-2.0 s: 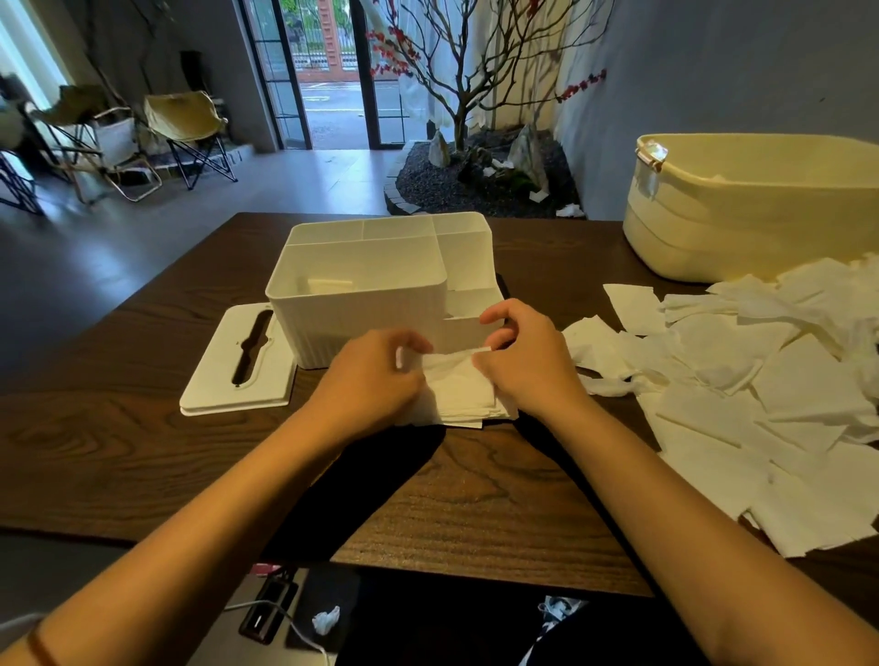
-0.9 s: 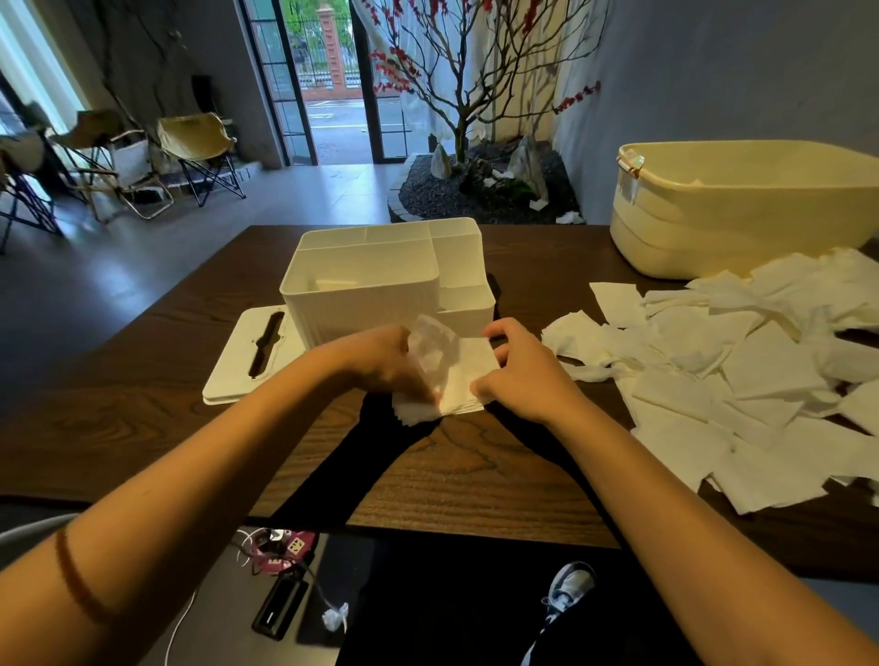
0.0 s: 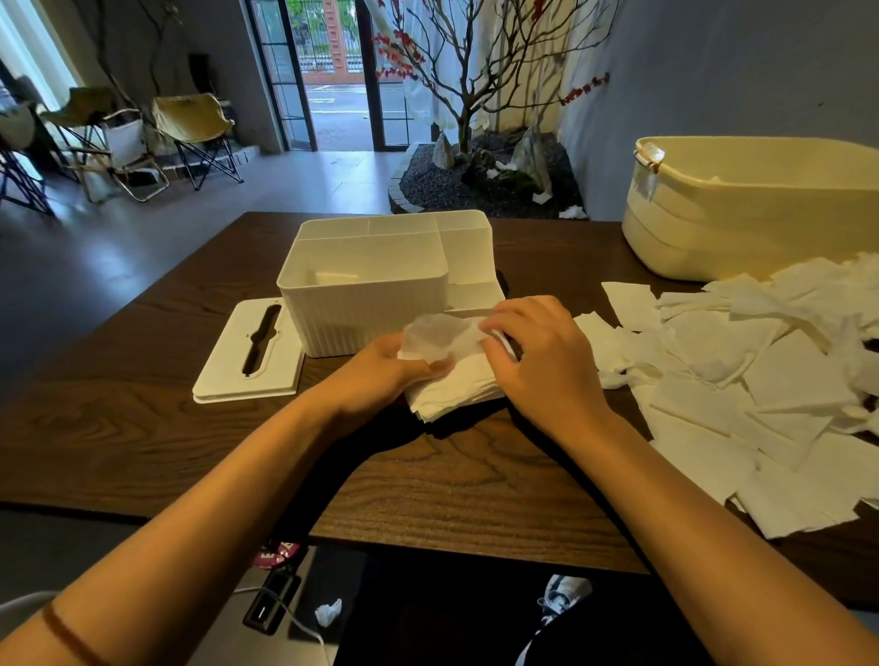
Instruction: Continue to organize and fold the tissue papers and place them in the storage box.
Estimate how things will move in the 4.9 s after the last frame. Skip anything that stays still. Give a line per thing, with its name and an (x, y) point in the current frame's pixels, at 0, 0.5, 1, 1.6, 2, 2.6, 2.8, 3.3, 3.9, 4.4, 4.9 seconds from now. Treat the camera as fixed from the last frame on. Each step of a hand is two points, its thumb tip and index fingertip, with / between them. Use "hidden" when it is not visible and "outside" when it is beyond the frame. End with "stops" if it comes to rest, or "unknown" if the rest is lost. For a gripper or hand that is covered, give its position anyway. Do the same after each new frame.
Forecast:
stack of folded white tissues: (453, 367) (453, 361) (453, 361) (450, 361) (451, 374) (472, 348) (467, 344) (383, 297) (323, 189) (350, 158) (338, 215)
left hand: (452, 360)/(457, 343) (447, 361)/(471, 350) (441, 372)/(476, 343) (421, 366)/(458, 345) (459, 337)/(468, 358) (459, 330)/(472, 324) (463, 343)/(465, 319) (385, 304)/(384, 291) (328, 175)/(365, 199) (348, 189)/(345, 188) (329, 216)/(335, 217)
right hand: (488, 337)/(483, 321) (503, 346)/(488, 335) (508, 350)/(476, 338) (501, 352)/(482, 357) (497, 367)/(482, 367) (457, 323)/(504, 293) (471, 306)/(491, 285) (425, 295)/(411, 279) (372, 191)/(357, 161) (374, 149)/(356, 135) (374, 166)/(360, 214)

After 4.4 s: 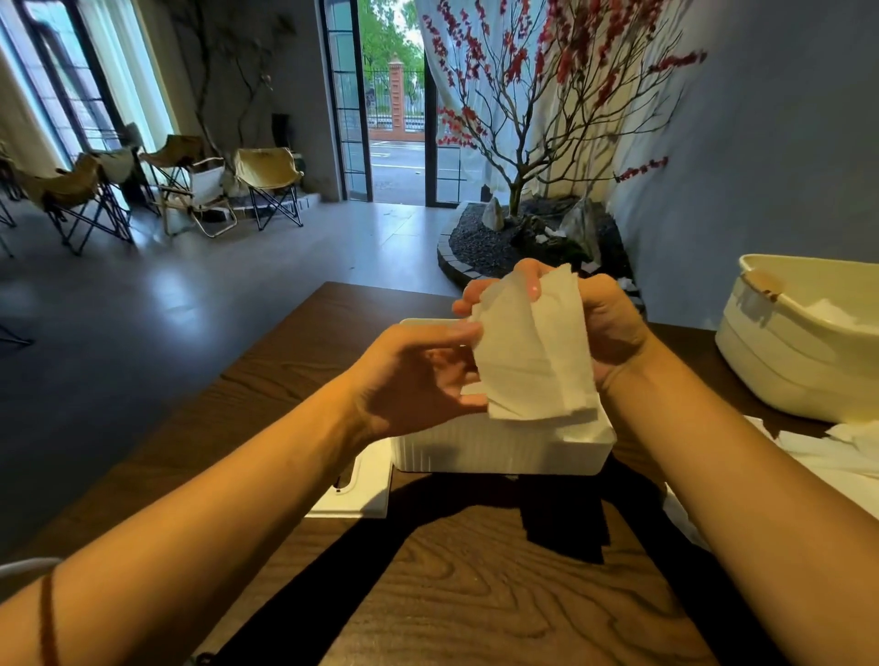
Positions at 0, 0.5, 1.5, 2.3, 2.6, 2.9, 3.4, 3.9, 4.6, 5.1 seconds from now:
stack of folded white tissues: (536, 346) (468, 351) (466, 410) (456, 429) (452, 443) (450, 448) (435, 417) (427, 432) stops
left hand: (489, 335)/(498, 346) (445, 337)/(450, 337) (428, 367)/(443, 357) (427, 380)/(439, 366) (425, 382)/(436, 365) (424, 381)/(432, 366) (420, 367)/(411, 360) (659, 373)/(660, 371) outside/(867, 481) outside/(851, 447)
right hand: (520, 299)/(518, 296) (497, 293)/(470, 332) (467, 432)/(463, 415) (459, 440)/(488, 455) (450, 458)/(428, 433) (443, 462)/(430, 449) (422, 445)/(414, 427) (683, 398)/(652, 393) outside outside

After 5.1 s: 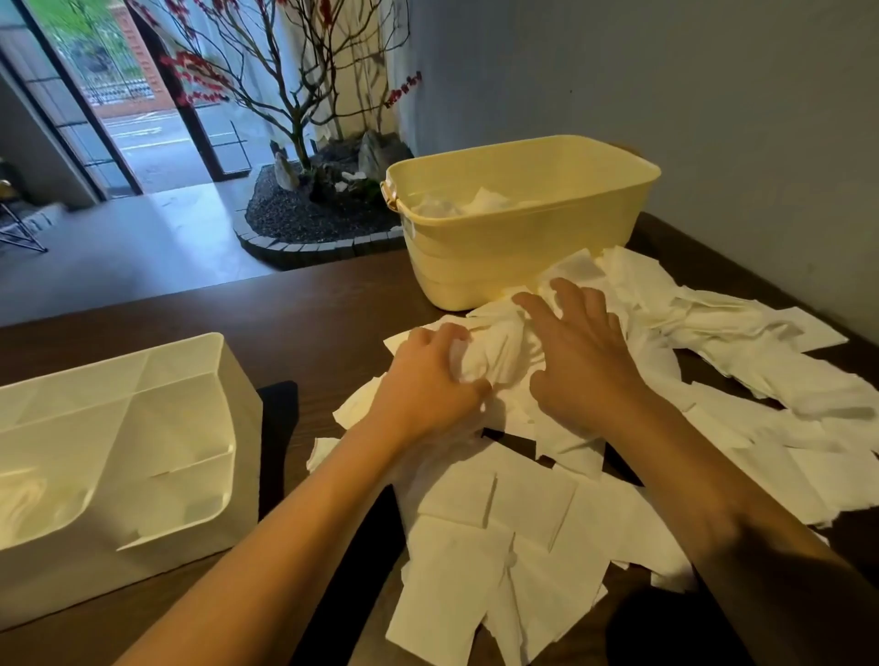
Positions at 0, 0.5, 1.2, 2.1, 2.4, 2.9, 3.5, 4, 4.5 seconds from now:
bunch of white tissues: (501, 352) (481, 348) (410, 357) (415, 367) (395, 386) (388, 381) (376, 378) (360, 374) (388, 377)
left hand: (488, 377)/(470, 329) (471, 359)/(474, 331) (383, 351)/(402, 341) (385, 356)/(380, 344) (375, 365)/(365, 342) (379, 363)/(381, 346) (331, 353)/(330, 342) (331, 351)/(333, 340) (372, 368)/(350, 337)
right hand: (543, 370)/(520, 294) (495, 344)/(485, 337) (426, 329)/(427, 314) (427, 343)/(447, 313) (453, 337)/(457, 331) (448, 365)/(478, 353) (455, 330)/(455, 326) (453, 301)/(456, 299) (413, 352)/(407, 339)

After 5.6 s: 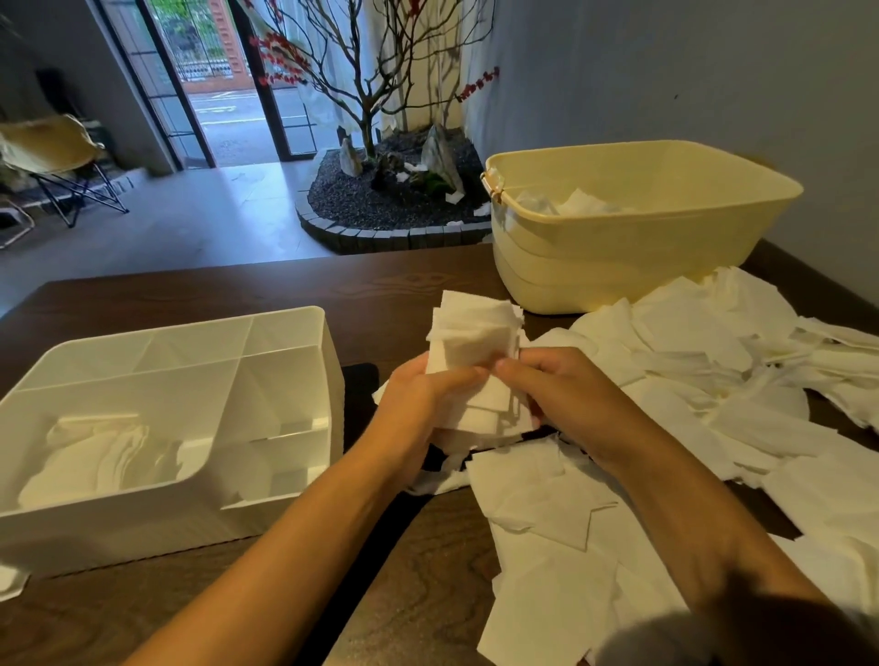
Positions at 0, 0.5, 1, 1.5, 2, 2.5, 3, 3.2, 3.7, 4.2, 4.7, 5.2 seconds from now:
bunch of white tissues: (475, 364) (441, 354) (403, 345) (399, 346) (408, 343) (431, 342) (450, 357) (453, 357) (476, 394) (311, 519) (281, 538) (283, 549)
single white tissue: hidden (524, 371) (494, 375) (489, 359) (510, 371) (464, 366) (465, 361) (459, 361) hidden hidden hidden hidden
left hand: (479, 370)/(492, 349) (458, 364)/(441, 333) (399, 349)/(392, 329) (395, 351)/(394, 333) (407, 348)/(403, 328) (428, 344)/(440, 333) (415, 335)/(436, 332) (448, 345)/(442, 324) (470, 425)/(470, 375) (281, 549)/(275, 493) (243, 546)/(224, 506) (246, 551)/(234, 507)
right hand: (496, 350)/(492, 391) (513, 371)/(537, 357) (460, 400)/(472, 368) (504, 340)/(505, 338) (521, 336)/(519, 325) (484, 372)/(471, 342) (484, 378)/(459, 322) (480, 381)/(478, 300) (469, 414)/(464, 293) (360, 497)/(341, 439) (321, 541)/(309, 457) (317, 541)/(297, 472)

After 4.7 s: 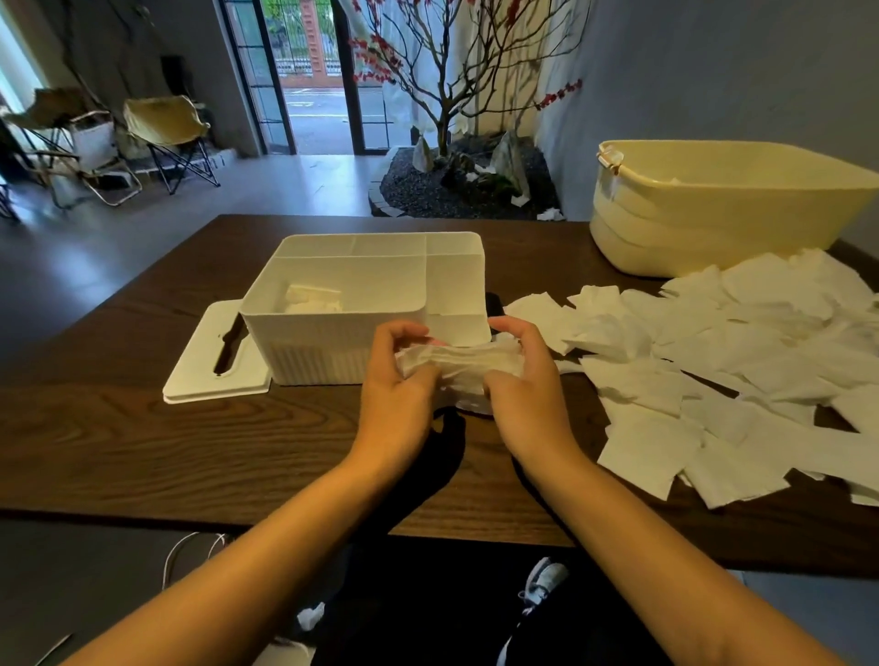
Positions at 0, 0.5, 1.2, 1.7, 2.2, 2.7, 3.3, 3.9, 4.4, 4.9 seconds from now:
bunch of white tissues: (461, 371) (462, 378) (457, 391) (446, 381) (356, 245) (336, 208) (317, 289) (306, 292) (300, 307) (299, 309)
left hand: (434, 372)/(432, 338) (436, 376)/(433, 343) (436, 396)/(437, 372) (436, 395)/(444, 374) (352, 285)/(368, 267) (289, 211)/(302, 222) (279, 249)/(294, 264) (277, 248)/(290, 281) (275, 247)/(295, 280) (283, 242)/(292, 267)
right hand: (486, 380)/(486, 319) (485, 378)/(480, 326) (486, 386)/(470, 354) (466, 344)/(458, 330) (370, 237)/(367, 230) (343, 224)/(346, 217) (329, 302)/(330, 299) (321, 300)/(337, 309) (301, 319)/(320, 317) (297, 310)/(300, 306)

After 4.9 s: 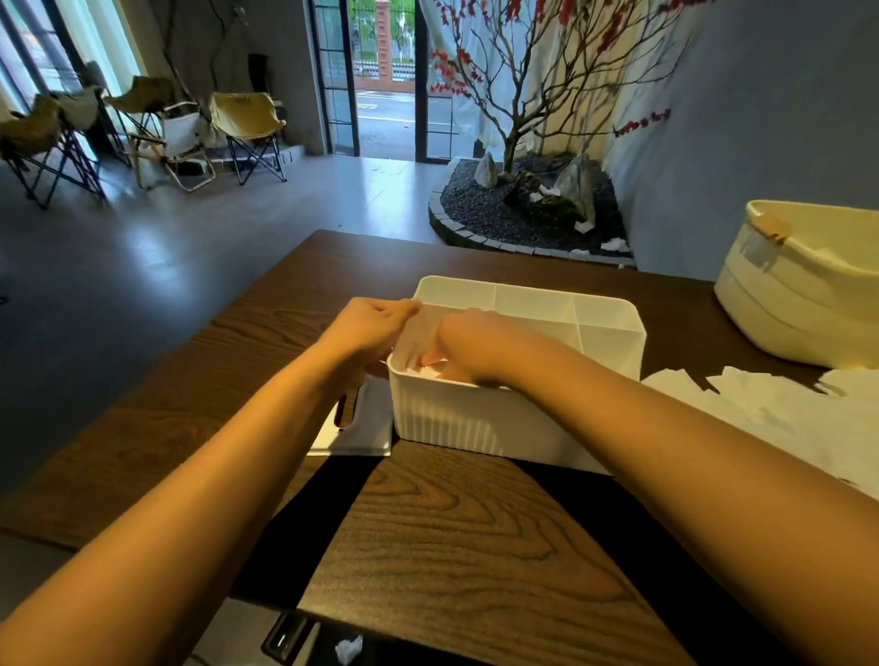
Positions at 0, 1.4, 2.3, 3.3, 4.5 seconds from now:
bunch of white tissues: (429, 368) (566, 376) stops
left hand: (420, 294)/(425, 320) outside outside outside (870, 366)/(858, 393)
right hand: (425, 368)/(421, 358) outside outside outside outside

